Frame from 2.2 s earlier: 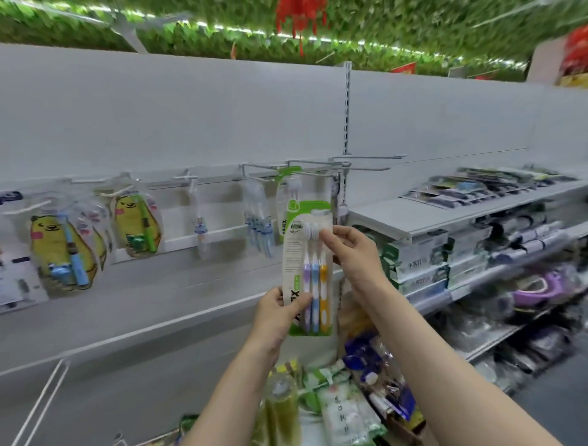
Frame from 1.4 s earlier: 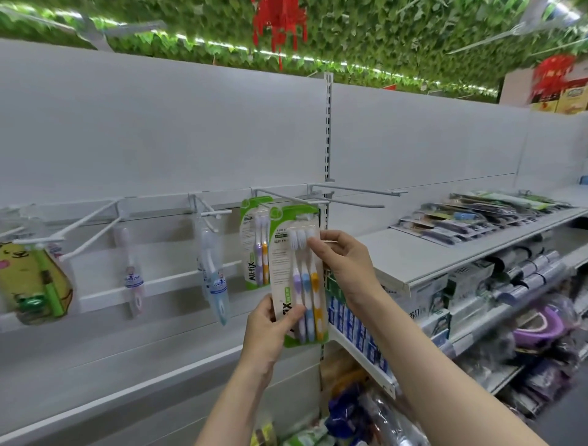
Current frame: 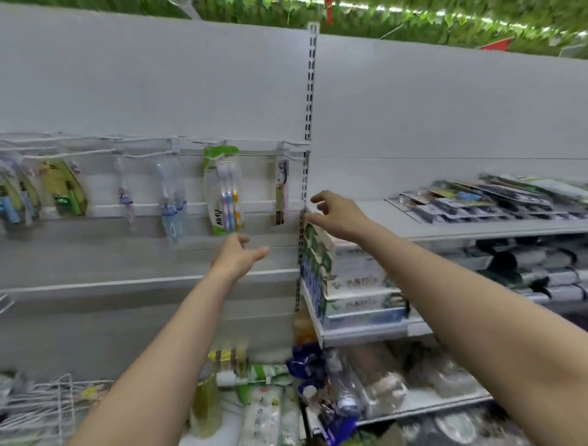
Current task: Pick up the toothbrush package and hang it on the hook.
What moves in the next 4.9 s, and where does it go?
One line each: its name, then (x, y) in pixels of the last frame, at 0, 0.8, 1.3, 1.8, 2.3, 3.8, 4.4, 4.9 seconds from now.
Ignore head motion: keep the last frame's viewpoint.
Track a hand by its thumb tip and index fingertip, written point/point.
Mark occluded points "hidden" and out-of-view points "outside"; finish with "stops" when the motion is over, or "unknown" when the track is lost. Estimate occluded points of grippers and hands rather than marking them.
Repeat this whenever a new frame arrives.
yellow bear toothbrush pack: hidden hidden (583, 193) (583, 193) (583, 193) (583, 192) outside (587, 201)
left hand: (270, 250)/(248, 241) outside/(581, 282) outside outside outside outside outside outside
right hand: (304, 214)/(313, 200) outside outside outside outside outside outside outside

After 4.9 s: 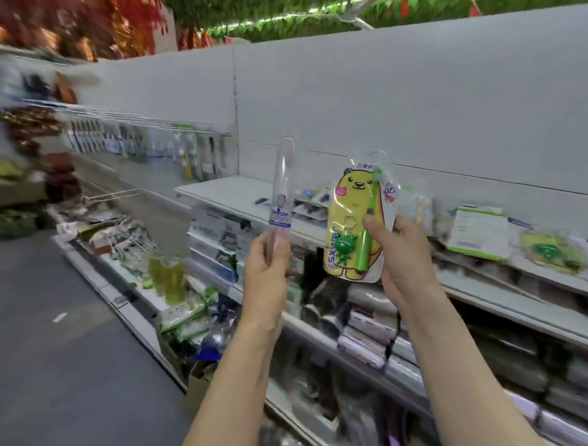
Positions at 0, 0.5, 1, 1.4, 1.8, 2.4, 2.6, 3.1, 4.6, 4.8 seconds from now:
single toothbrush in clear tube: (281, 198) (101, 186) (60, 150) (62, 150) (51, 140) (57, 139) (66, 138) (80, 137) (91, 135) (90, 134)
yellow bear toothbrush pack: (358, 219) (165, 198) (93, 158) (83, 158) (70, 146) (72, 139) (77, 136) (85, 133) (92, 133) (92, 133)
left hand: (284, 237)/(285, 232) (109, 221)/(110, 212) (66, 173)/(65, 167) (67, 169)/(62, 162) (50, 154)/(52, 151) (54, 155)/(55, 149) (61, 154)/(64, 149) (76, 154)/(77, 147) (86, 152)/(89, 145) (86, 151)/(89, 144)
right hand: (363, 221)/(364, 211) (160, 192)/(163, 187) (88, 153)/(91, 150) (77, 137)/(82, 142) (64, 127)/(70, 131) (67, 123)/(71, 126) (72, 120)/(77, 122) (80, 118)/(86, 120) (91, 121)/(93, 120) (91, 120)/(96, 121)

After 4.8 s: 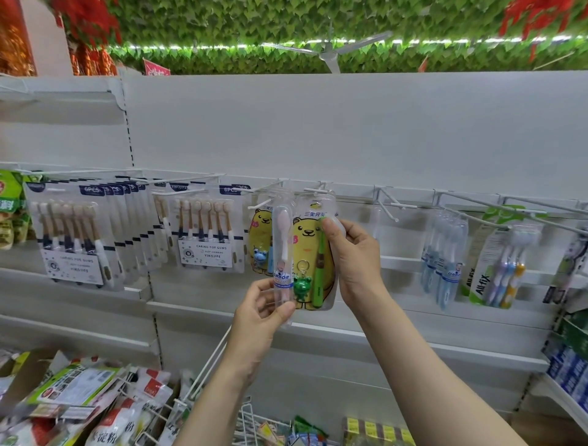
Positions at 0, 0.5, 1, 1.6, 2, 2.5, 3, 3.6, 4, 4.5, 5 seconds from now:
single toothbrush in clear tube: (283, 256) (284, 257) (292, 254) (316, 273) (378, 285) (391, 282) (381, 263) (378, 249) (376, 252) (381, 253) (381, 253)
yellow bear toothbrush pack: (313, 255) (313, 257) (316, 239) (319, 234) (319, 234) (319, 234) (319, 234) (319, 234) (319, 234) (319, 234) hidden
left hand: (293, 308)/(283, 283) (294, 307)/(283, 283) (300, 302)/(289, 281) (326, 325)/(314, 302) (388, 343)/(373, 315) (394, 320)/(386, 308) (382, 293)/(376, 283) (379, 277)/(372, 266) (384, 289)/(359, 276) outside/(485, 384) outside
right hand: (323, 222)/(322, 221) (322, 219)/(323, 225) (323, 211)/(324, 216) (338, 231)/(329, 237) (380, 261)/(382, 258) (392, 257)/(392, 254) (385, 243)/(385, 240) (381, 235)/(379, 231) (394, 258)/(394, 255) outside unknown

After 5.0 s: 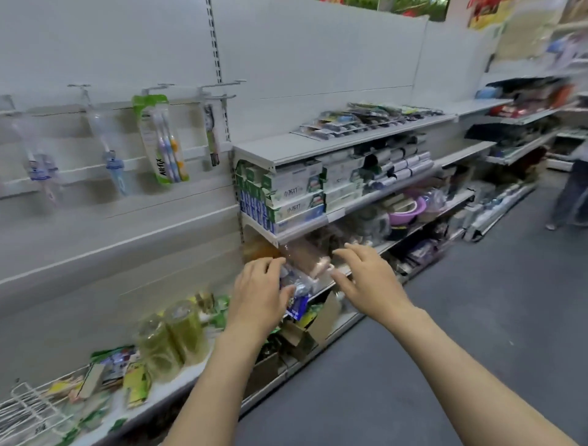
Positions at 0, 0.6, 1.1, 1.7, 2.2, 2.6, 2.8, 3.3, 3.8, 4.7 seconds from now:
left hand: (293, 283)/(283, 256) (442, 224)/(431, 207) (430, 171)/(424, 160) (429, 120)/(423, 110) (421, 112)/(410, 108) (422, 110)/(408, 112) (423, 106)/(408, 109) (413, 105)/(396, 109) (409, 107)/(395, 109) (408, 109)/(399, 113)
right hand: (332, 272)/(336, 253) (470, 219)/(466, 205) (445, 169)/(443, 159) (441, 114)/(439, 108) (423, 103)/(417, 101) (413, 104)/(405, 103) (408, 107)/(400, 105) (406, 107)/(397, 102) (409, 107)/(399, 101) (415, 103)/(407, 96)

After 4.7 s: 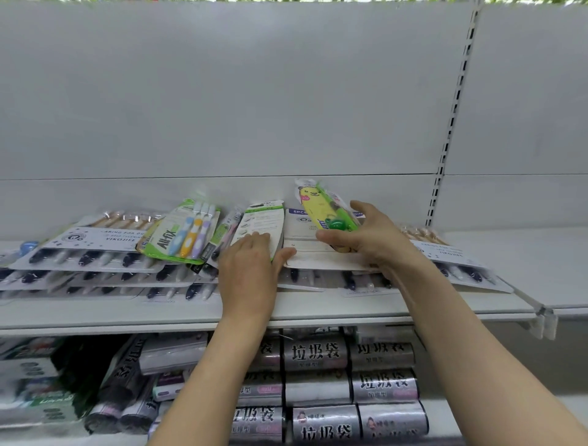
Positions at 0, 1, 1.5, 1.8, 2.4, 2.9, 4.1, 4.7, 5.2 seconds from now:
yellow bear toothbrush pack: (328, 213) (330, 220) (347, 218) (354, 218) (352, 218) (228, 261) hidden outside outside
green three-toothbrush pack: (259, 230) (285, 253) (290, 239) (298, 241) (286, 248) (145, 297) hidden outside outside
left hand: (293, 249)/(270, 253) (292, 229)/(275, 226) (290, 253)/(274, 258) (301, 263)/(280, 252) (310, 289)/(288, 258) (153, 340)/(133, 321) unknown
right hand: (317, 237)/(350, 204) (317, 249)/(351, 212) (333, 252)/(360, 215) (340, 258)/(370, 214) (329, 256)/(360, 208) (229, 276)/(241, 264) unknown

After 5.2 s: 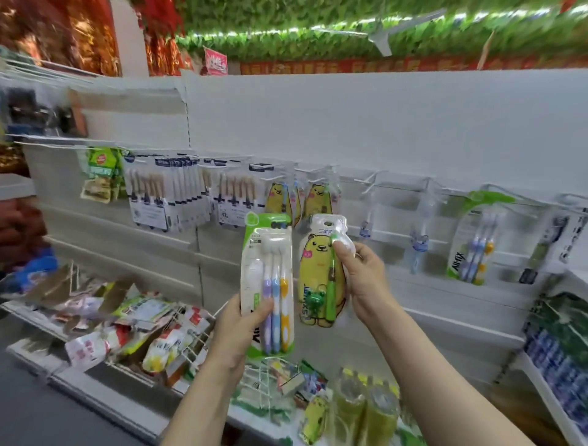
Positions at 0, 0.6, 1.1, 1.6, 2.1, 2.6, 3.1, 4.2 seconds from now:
yellow bear toothbrush pack: (323, 271) (308, 223) (304, 219) (308, 225) (314, 215) (318, 202) stops
green three-toothbrush pack: (267, 285) (271, 242) (268, 228) (267, 229) (269, 232) (293, 241) (406, 279) (503, 271)
left hand: (273, 302)/(272, 291) (272, 259)/(270, 250) (267, 244)/(267, 234) (267, 243)/(269, 235) (267, 247)/(269, 237) (292, 257)/(292, 247) (404, 296)/(400, 283) (496, 302)/(488, 290)
right hand: (335, 244)/(335, 246) (312, 202)/(315, 202) (311, 199)/(313, 199) (315, 197)/(318, 200) (319, 193)/(323, 199) (333, 201)/(334, 209) (426, 248)/(427, 240) (535, 236)/(532, 234)

